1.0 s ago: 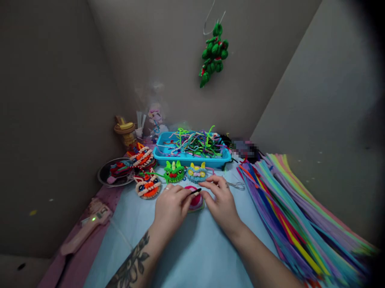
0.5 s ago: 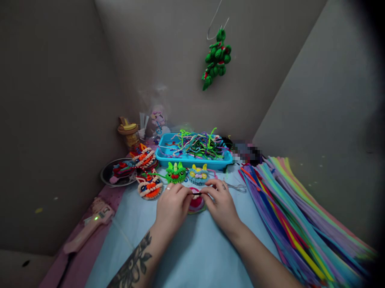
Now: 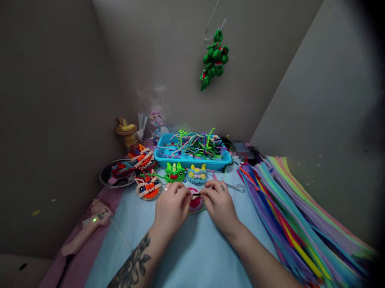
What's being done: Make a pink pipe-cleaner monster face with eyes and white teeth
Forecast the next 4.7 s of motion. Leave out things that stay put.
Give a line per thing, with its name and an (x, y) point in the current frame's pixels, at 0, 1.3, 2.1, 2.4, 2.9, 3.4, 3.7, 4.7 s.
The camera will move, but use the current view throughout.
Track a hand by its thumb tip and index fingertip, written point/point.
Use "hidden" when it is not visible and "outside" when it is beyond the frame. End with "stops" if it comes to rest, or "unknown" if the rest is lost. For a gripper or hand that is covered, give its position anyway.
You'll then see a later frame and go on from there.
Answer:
small black pipe-cleaner coil: (196, 194) (204, 196) (198, 193) (197, 197) (199, 195) (201, 196) (204, 197) (202, 200)
left hand: (189, 195)/(190, 195) (199, 199)/(201, 205) (191, 197)/(193, 200) (192, 198)/(194, 202) (194, 197)/(195, 201) (198, 200)/(199, 204) (200, 202)/(201, 204) (198, 203)/(201, 206)
right hand: (204, 193)/(199, 195) (208, 192)/(208, 196) (208, 191)/(202, 188) (205, 194)/(199, 194) (203, 192)/(202, 195) (204, 193)/(203, 195) (207, 197)/(204, 196) (202, 193)/(204, 200)

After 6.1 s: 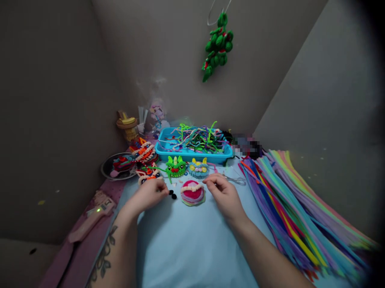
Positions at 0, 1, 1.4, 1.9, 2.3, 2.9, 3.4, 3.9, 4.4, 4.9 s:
small black pipe-cleaner coil: (171, 192) (186, 197) (195, 194) (195, 188) (197, 191) (193, 185) (194, 187) (196, 189) (210, 205) (207, 199)
small metal scissors: (234, 179) (234, 179) (234, 179) (234, 179) (234, 179) (234, 179) (228, 178) (224, 177) (179, 187) (188, 181)
left hand: (169, 192)/(166, 196) (184, 195)/(182, 200) (193, 195)/(193, 196) (193, 190)/(189, 186) (195, 194)/(193, 187) (192, 187)/(192, 192) (191, 189)/(192, 194) (192, 191)/(195, 195) (208, 207)/(208, 209) (203, 200)/(205, 202)
right hand: (207, 181)/(205, 184) (201, 189)/(197, 190) (197, 193)/(195, 196) (198, 190)/(197, 191) (199, 188)/(199, 191) (228, 179)/(226, 179) unknown

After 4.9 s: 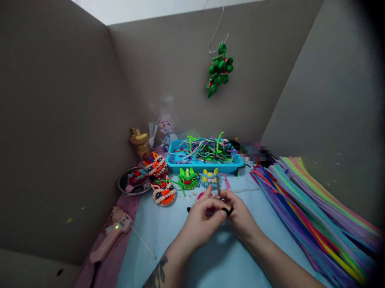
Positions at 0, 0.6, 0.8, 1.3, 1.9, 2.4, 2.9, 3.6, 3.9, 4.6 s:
small black pipe-cleaner coil: (227, 211) (206, 195) (206, 195) (207, 197) (203, 195) (200, 194) (197, 192) (196, 190) (197, 191) (201, 196)
small metal scissors: (219, 193) (215, 213) (215, 212) (215, 215) (214, 215) (214, 213) (221, 207) (238, 185) stops
left hand: (223, 212)/(226, 214) (199, 195)/(203, 194) (198, 195)/(204, 194) (196, 195)/(204, 196) (195, 192)/(201, 194) (192, 193)/(200, 195) (192, 191)/(197, 193) (199, 192)/(197, 195) (200, 193)/(198, 196) (205, 196)/(201, 200)
right hand: (215, 205)/(219, 202) (212, 237)/(205, 231) (210, 234)/(208, 235) (208, 238)/(210, 239) (209, 237)/(212, 238) (208, 240)/(213, 240) (209, 227)/(205, 224) (227, 191)/(223, 189) (209, 201)/(204, 199) (220, 187)/(217, 177)

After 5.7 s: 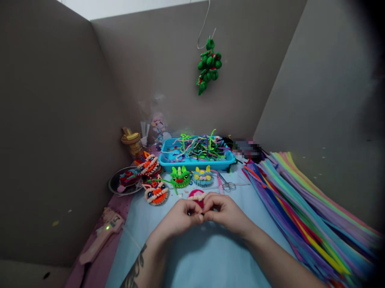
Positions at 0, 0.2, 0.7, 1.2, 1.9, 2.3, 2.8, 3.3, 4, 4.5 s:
small black pipe-cleaner coil: (202, 214) (201, 203) (201, 200) (200, 199) (197, 198) (198, 197) (204, 200) (203, 201) (173, 209) (173, 209)
left hand: (208, 218)/(201, 222) (205, 206)/(200, 210) (205, 203)/(202, 207) (199, 198)/(198, 203) (198, 195)/(196, 201) (199, 195)/(197, 201) (206, 197)/(203, 204) (205, 197)/(203, 206) (170, 204)/(171, 205) (171, 205)/(174, 207)
right hand: (201, 217)/(205, 215) (201, 206)/(200, 201) (205, 200)/(204, 203) (209, 192)/(205, 194) (236, 180)/(212, 193) (225, 182)/(217, 191) (211, 202)/(208, 200) (209, 204)/(203, 200) (214, 199)/(208, 195) (214, 200)/(208, 197)

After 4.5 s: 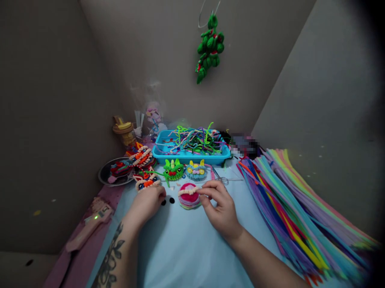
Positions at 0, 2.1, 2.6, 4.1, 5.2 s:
small black pipe-cleaner coil: (164, 202) (164, 202) (164, 202) (172, 200) (186, 196)
small blue craft eye: hidden hidden hidden (177, 209) (189, 195)
left hand: (161, 198)/(164, 200) (191, 167)/(187, 163) (179, 167)/(179, 163) (168, 201)/(171, 198) (185, 199)/(183, 197)

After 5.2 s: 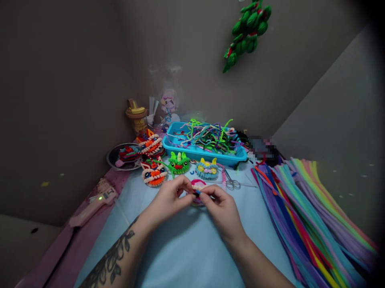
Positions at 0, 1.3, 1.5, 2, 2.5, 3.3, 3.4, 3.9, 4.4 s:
small black pipe-cleaner coil: (195, 193) (199, 199) (199, 198) (200, 198) (200, 197) (203, 199) (204, 200) (201, 200) (197, 193)
left hand: (194, 196)/(191, 194) (202, 193)/(198, 199) (201, 191)/(197, 197) (197, 197)/(200, 197) (196, 192)/(199, 195) (200, 195)/(200, 197) (200, 196)/(199, 196) (198, 197)/(199, 196) (192, 190)/(192, 189)
right hand: (200, 193)/(200, 196) (202, 195)/(202, 202) (202, 194)/(203, 201) (202, 194)/(203, 199) (203, 193)/(203, 198) (203, 195)/(204, 202) (203, 196)/(204, 203) (201, 196)/(200, 202) (202, 194)/(199, 193)

